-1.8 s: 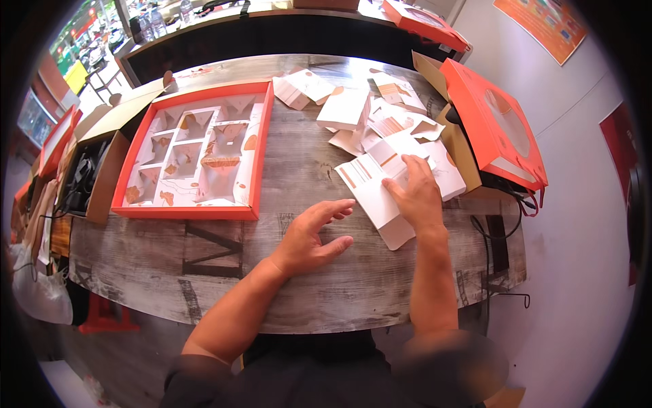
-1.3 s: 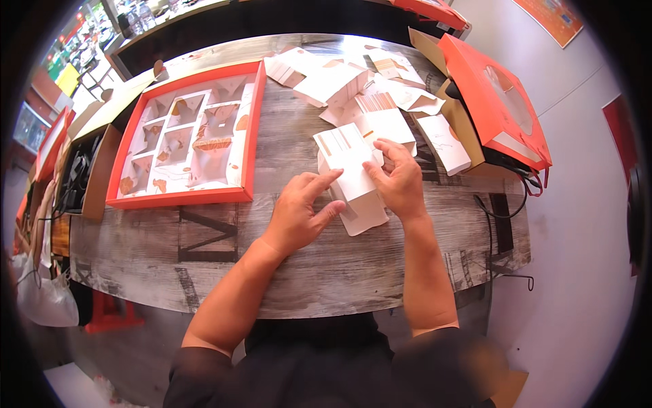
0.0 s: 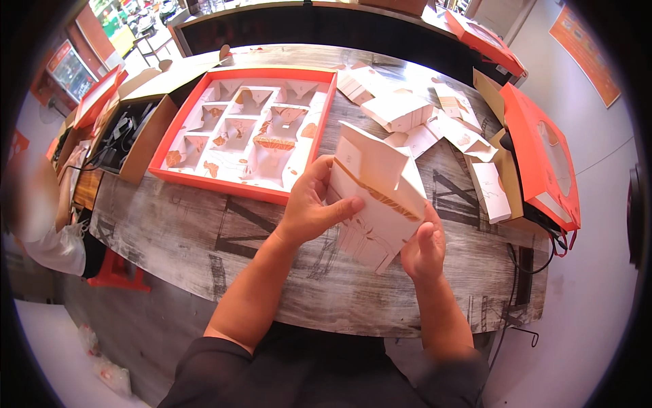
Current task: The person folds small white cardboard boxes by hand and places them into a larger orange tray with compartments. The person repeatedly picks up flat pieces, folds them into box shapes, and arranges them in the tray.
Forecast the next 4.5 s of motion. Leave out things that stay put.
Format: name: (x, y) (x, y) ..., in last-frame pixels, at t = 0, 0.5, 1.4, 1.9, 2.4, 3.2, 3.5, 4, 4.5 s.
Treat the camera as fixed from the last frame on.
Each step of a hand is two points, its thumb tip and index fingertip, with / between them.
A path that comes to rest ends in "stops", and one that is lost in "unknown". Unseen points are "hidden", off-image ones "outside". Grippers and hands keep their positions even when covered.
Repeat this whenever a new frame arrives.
small white patterned cardboard box: (375, 202) (373, 198) (380, 212) (386, 217) (381, 231) (378, 242) (375, 240) (375, 236) (374, 243)
left hand: (361, 202)/(354, 160) (359, 187)/(344, 149) (366, 193)/(350, 149) (382, 217)/(362, 155) (373, 216)/(369, 194) (370, 207)/(365, 210) (366, 203)/(361, 189) (370, 197)/(374, 178) (379, 208)/(378, 187)
right hand: (429, 226)/(403, 192) (403, 224)/(396, 189) (419, 231)/(406, 186) (420, 212)/(422, 177) (415, 224)/(414, 185) (406, 223)/(398, 212) (408, 221)/(403, 199) (405, 215)/(406, 198) (406, 216)/(402, 208)

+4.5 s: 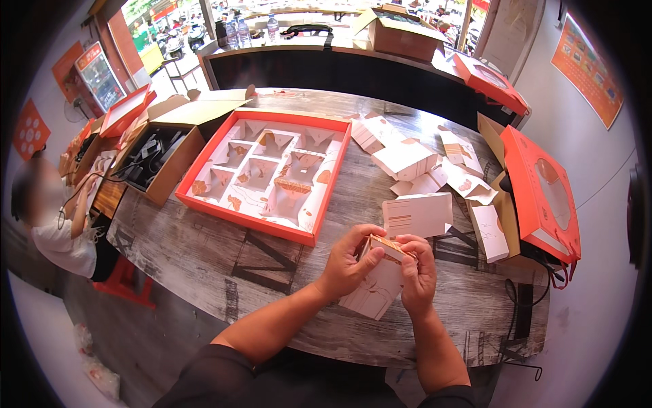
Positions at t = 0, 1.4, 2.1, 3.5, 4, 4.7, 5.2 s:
small white patterned cardboard box: (376, 279) (376, 279) (379, 278) (397, 278) (385, 238) (384, 261) (385, 268)
left hand: (382, 249)/(381, 230) (379, 250)/(383, 231) (367, 234)/(379, 225) (361, 295)/(394, 245) (366, 244)/(368, 213) (378, 253)/(371, 250) (380, 250)/(373, 254)
right hand: (406, 256)/(403, 249) (405, 258)/(406, 253) (400, 259)/(402, 235) (421, 240)/(401, 235) (400, 260)/(417, 225) (406, 272)/(407, 235) (406, 262)/(404, 263)

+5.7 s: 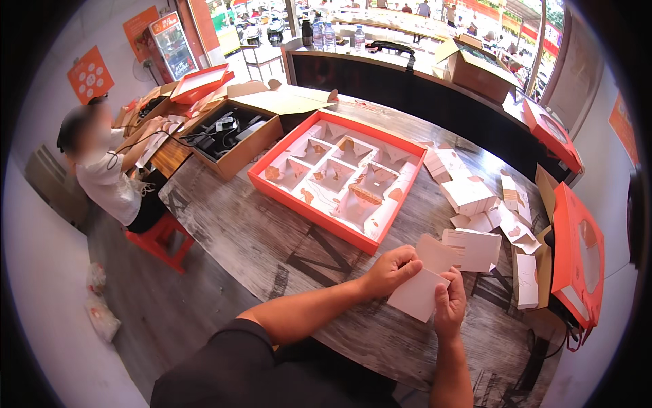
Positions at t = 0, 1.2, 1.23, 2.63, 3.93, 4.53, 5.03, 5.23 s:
small white patterned cardboard box: (422, 288) (418, 286) (418, 286) (414, 290) (423, 285) (428, 287) (431, 275) (434, 271)
left hand: (420, 266)/(415, 272) (412, 260)/(416, 245) (412, 261)/(417, 247) (411, 264)/(418, 264) (416, 286)/(416, 277) (418, 288)/(420, 279) (414, 285)/(420, 246) (414, 284)/(419, 253)
right hand: (439, 285)/(437, 281) (440, 285)/(441, 272) (440, 285)/(441, 272) (431, 289)/(439, 279) (437, 293)/(443, 287) (430, 298)/(438, 268) (423, 299)/(448, 262) (426, 303)/(468, 253)

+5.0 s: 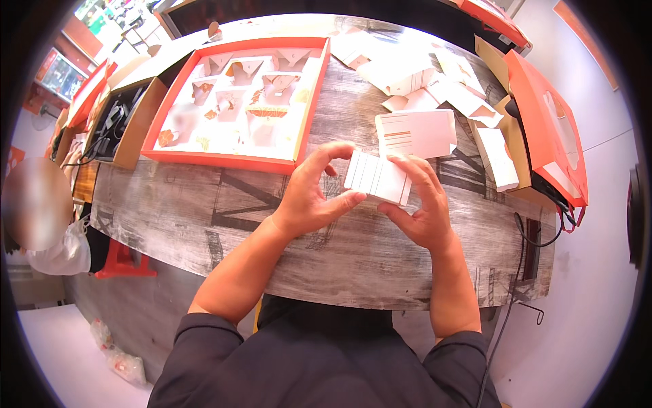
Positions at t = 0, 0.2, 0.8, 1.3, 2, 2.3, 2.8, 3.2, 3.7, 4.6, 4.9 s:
small white patterned cardboard box: (378, 178) (380, 172) (384, 184) (375, 180) (263, 125) (268, 124) (273, 117) (288, 133) (298, 138) (297, 145) (298, 140)
left hand: (361, 196)/(351, 147) (359, 196)/(351, 157) (364, 214)/(366, 157) (358, 205)/(359, 165) (244, 140)/(259, 103) (248, 141)/(267, 108) (258, 138)/(271, 109) (267, 157)/(282, 125) (274, 161)/(287, 132) (290, 166)/(290, 141) (300, 154)/(291, 132)
right hand: (379, 209)/(395, 157) (384, 215)/(418, 140) (377, 220)/(415, 149) (373, 233)/(412, 153) (363, 221)/(387, 152) (361, 221)/(383, 155) (358, 224)/(375, 160) (359, 215)/(374, 159) (333, 225)/(317, 183) (345, 228)/(326, 181) (346, 228)/(333, 176)

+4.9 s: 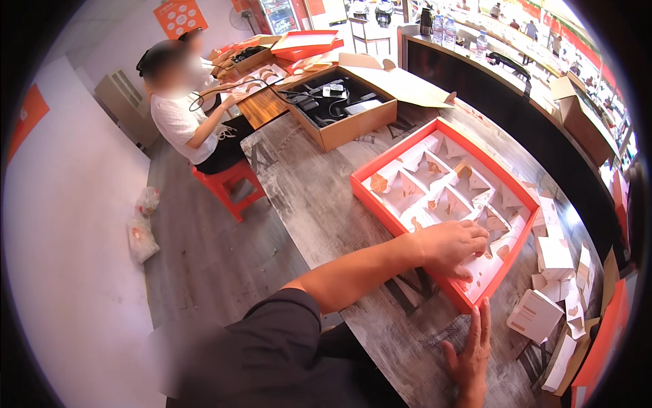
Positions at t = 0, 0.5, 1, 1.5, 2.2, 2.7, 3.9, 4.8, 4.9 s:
small white patterned cardboard box: (472, 262) (476, 261) (469, 249) stops
small white patterned cardboard box: (535, 316) (535, 316) (535, 316) (532, 312) (527, 318) (514, 328) (483, 349) stops
left hand: (466, 274)/(473, 254) (475, 264)/(469, 257) (470, 307)/(470, 302) (470, 308)/(469, 302) (470, 308)/(469, 302) (469, 308)/(469, 302) (465, 345)/(492, 339) (465, 349)/(499, 320) (464, 350)/(492, 324)
right hand: (446, 345)/(475, 308) (441, 346)/(473, 310) (494, 331)/(517, 315) (492, 337)/(513, 317) (508, 340)/(524, 315) (503, 338)/(512, 325) (473, 373)/(489, 363) (483, 364)/(512, 344) (486, 363)/(508, 342)

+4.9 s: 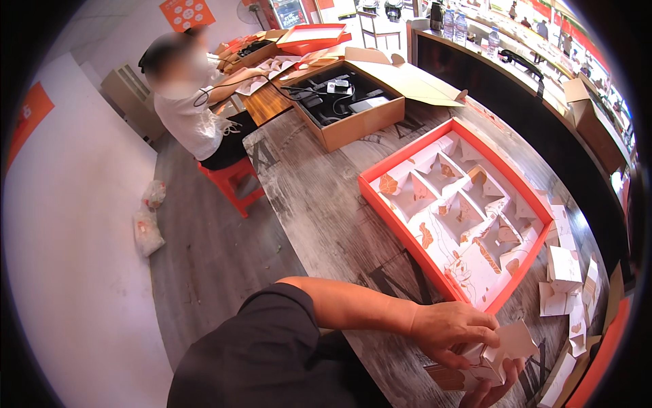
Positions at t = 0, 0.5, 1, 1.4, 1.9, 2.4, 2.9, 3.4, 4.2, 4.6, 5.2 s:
small white patterned cardboard box: (479, 363) (472, 368) (470, 368) (471, 367) (471, 366) (476, 359) (469, 363) (467, 366) (468, 362) (464, 362) (462, 359)
left hand: (461, 368)/(493, 345) (455, 369)/(483, 347) (456, 367)/(488, 343) (455, 367)/(488, 342) (457, 365)/(489, 340) (460, 363)/(492, 333) (455, 364)/(493, 324) (452, 366)/(491, 328) (479, 308)/(483, 303) (477, 308)/(479, 304) (475, 303)/(473, 300)
right hand: (483, 381)/(508, 359) (484, 380)/(501, 358) (483, 379)/(498, 358) (483, 378)/(496, 357) (482, 379)/(501, 353) (488, 373)/(520, 351) (477, 376)/(508, 354) (477, 376)/(507, 354) (474, 380)/(505, 356) stops

